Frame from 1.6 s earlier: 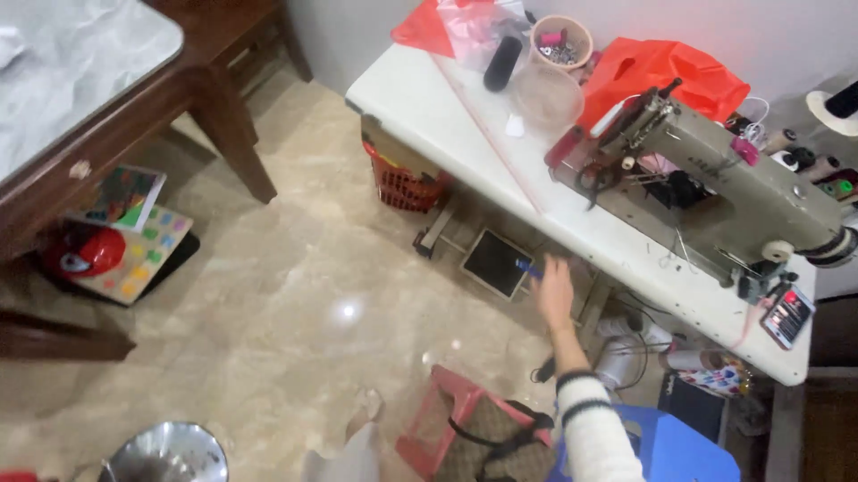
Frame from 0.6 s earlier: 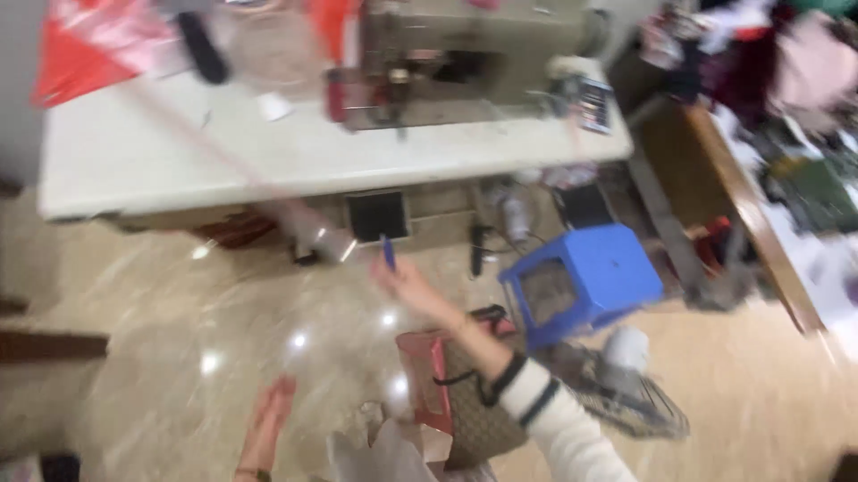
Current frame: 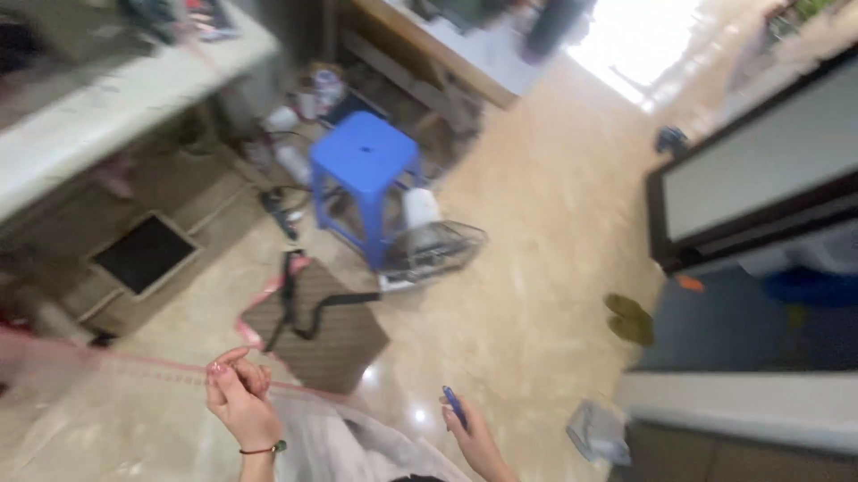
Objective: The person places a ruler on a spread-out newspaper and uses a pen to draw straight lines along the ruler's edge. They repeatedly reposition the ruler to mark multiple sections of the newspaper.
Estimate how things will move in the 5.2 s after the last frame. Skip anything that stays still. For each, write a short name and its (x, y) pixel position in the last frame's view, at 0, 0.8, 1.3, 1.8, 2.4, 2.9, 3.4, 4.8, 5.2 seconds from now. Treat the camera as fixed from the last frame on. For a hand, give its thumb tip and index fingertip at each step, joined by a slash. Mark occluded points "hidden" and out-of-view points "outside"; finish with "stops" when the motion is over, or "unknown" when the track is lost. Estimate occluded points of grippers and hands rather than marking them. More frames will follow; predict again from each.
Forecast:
long clear ruler with red markings: (174, 375) (594, 285) (638, 228) (746, 102) (732, 6) outside outside outside outside
blue pen: (454, 406) (636, 296) (665, 285) (755, 148) (734, 59) outside outside outside outside
left hand: (220, 362)/(245, 352) (571, 310)/(562, 307) (647, 257)/(654, 250) (703, 121)/(699, 105) (694, 34)/(680, 38) outside outside outside outside
right hand: (447, 412)/(440, 399) (630, 301)/(636, 287) (660, 285)/(658, 276) (744, 148)/(748, 138) (725, 57)/(726, 56) outside outside outside outside

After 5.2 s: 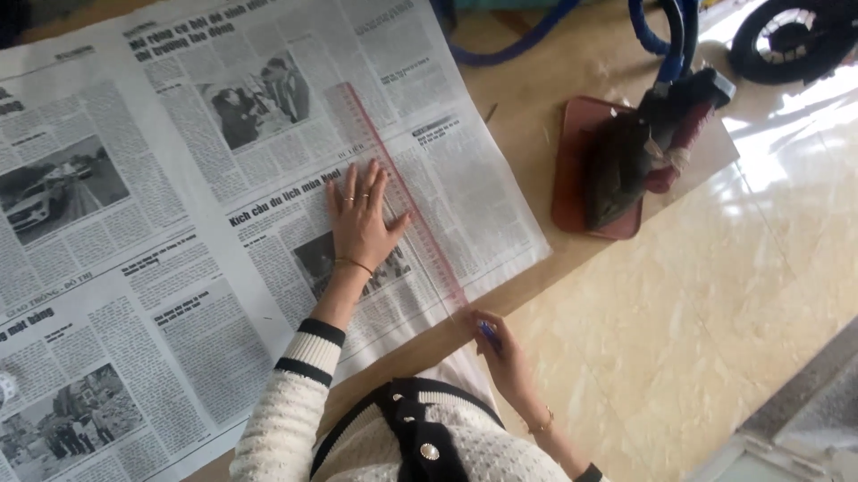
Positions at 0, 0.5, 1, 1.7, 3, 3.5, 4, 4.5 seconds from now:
long clear ruler with red markings: (429, 252) (430, 254) (429, 255) (432, 257) (399, 286) (401, 283) stops
blue pen: (489, 333) (490, 337) (508, 316) (405, 126) (459, 378) (463, 372) (481, 361) (467, 351)
left hand: (409, 212)/(386, 172) (412, 214)/(384, 170) (422, 244)/(384, 174) (424, 242)/(383, 175) (388, 255)/(342, 186) (385, 253)/(345, 191) (387, 256)/(346, 191) (386, 265)/(343, 191)
right hand: (479, 335)/(475, 316) (480, 337)/(474, 317) (496, 311)/(494, 306) (390, 125)/(394, 128) (448, 371)/(446, 367) (450, 366)/(454, 357) (475, 357)/(473, 348) (449, 343)/(451, 337)

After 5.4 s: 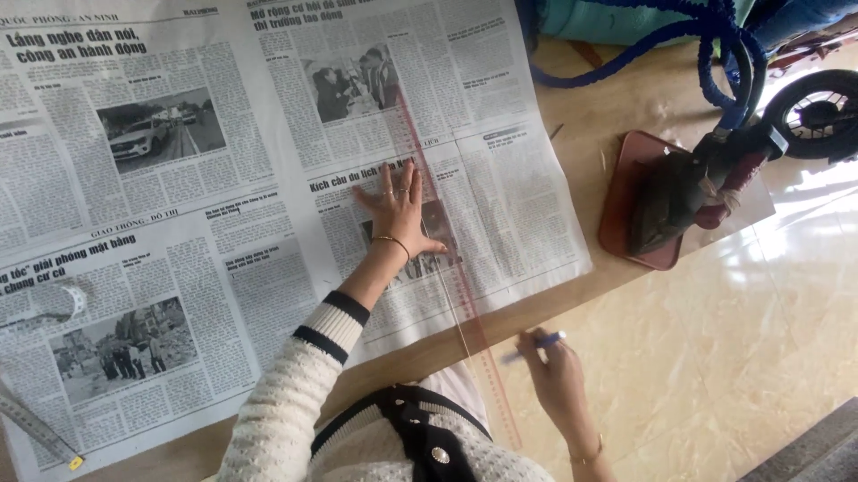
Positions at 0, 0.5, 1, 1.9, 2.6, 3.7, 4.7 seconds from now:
long clear ruler with red markings: (449, 265) (452, 269) (385, 250) (229, 239) (225, 237) (219, 234) (222, 219)
blue pen: (536, 347) (505, 371) (465, 361) (312, 385) (333, 394) (268, 426) (290, 399)
left hand: (448, 254)/(416, 169) (448, 274)/(415, 214) (372, 345)/(339, 298) (257, 272)/(227, 220) (249, 291)/(222, 219) (252, 288)/(226, 216) (264, 279)/(238, 210)
right hand: (524, 331)/(516, 343) (489, 360)/(491, 355) (448, 351)/(449, 345) (295, 399)/(296, 368) (320, 395)/(321, 380) (258, 433)/(266, 425) (276, 408)/(272, 386)

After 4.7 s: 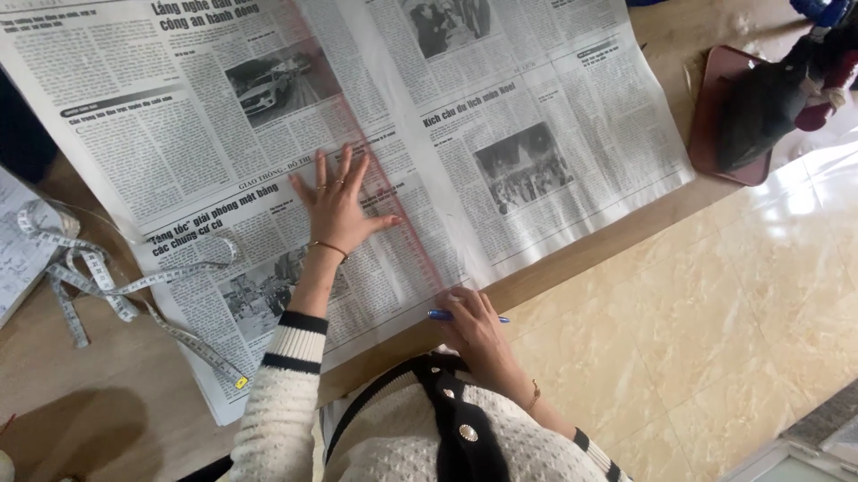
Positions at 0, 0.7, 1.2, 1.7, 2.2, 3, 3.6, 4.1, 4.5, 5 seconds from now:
long clear ruler with red markings: (365, 158) (381, 159) stops
blue pen: (453, 316) (481, 295) (494, 291) (479, 294) (473, 298) (484, 254) (385, 96) (487, 295) (458, 246) (422, 167)
right hand: (441, 326)/(435, 306) (473, 303)/(472, 286) (486, 293)/(485, 278) (473, 300)/(473, 284) (465, 302)/(466, 287) (476, 256)/(476, 252) (375, 96)/(375, 95) (475, 296)/(473, 291) (445, 249)/(445, 246) (404, 174)/(407, 174)

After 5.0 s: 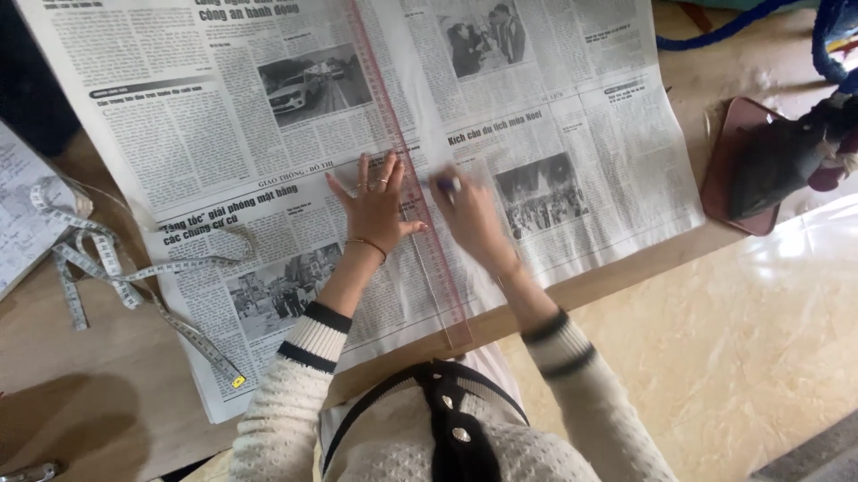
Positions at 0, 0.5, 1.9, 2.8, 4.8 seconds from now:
long clear ruler with red markings: (405, 175) (402, 175) (514, 193) (603, 254) (588, 249)
blue pen: (446, 185) (495, 328) (647, 353) (636, 311) hidden
left hand: (421, 224)/(401, 164) (421, 226)/(400, 164) (497, 186)/(475, 162) (569, 174)/(570, 138) (536, 265)/(540, 235)
right hand: (428, 189)/(431, 189) (482, 328)/(481, 322) (625, 356)/(622, 354) (614, 307)/(607, 312) unknown

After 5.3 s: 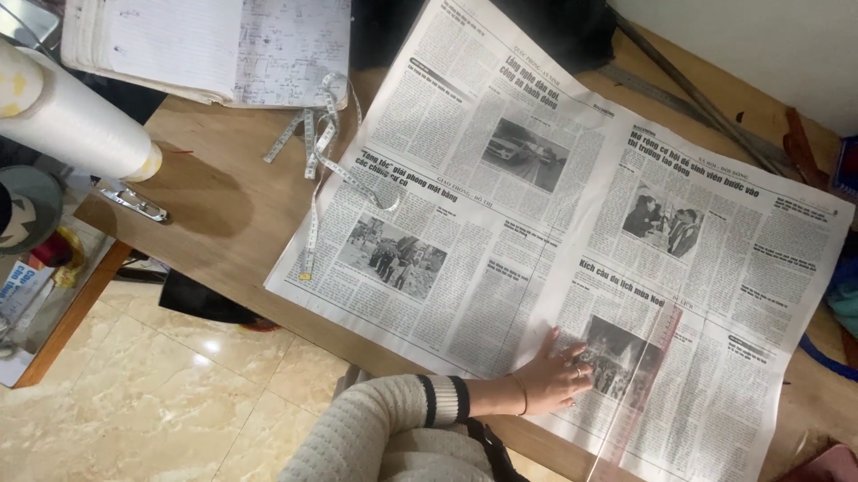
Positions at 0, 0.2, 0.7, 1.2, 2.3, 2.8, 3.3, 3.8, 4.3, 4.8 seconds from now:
long clear ruler with red markings: (622, 431) (622, 432) (611, 455) (604, 462) (615, 455) (616, 454) (617, 461) (616, 463) stops
left hand: (569, 404)/(586, 385) (579, 397)/(584, 378) (613, 381)/(638, 358) (637, 370)/(659, 342) (641, 370)/(660, 335) (643, 370)/(663, 335) (641, 369)/(663, 335) (642, 370)/(658, 346) (640, 368)/(653, 352) (637, 371)/(653, 352)

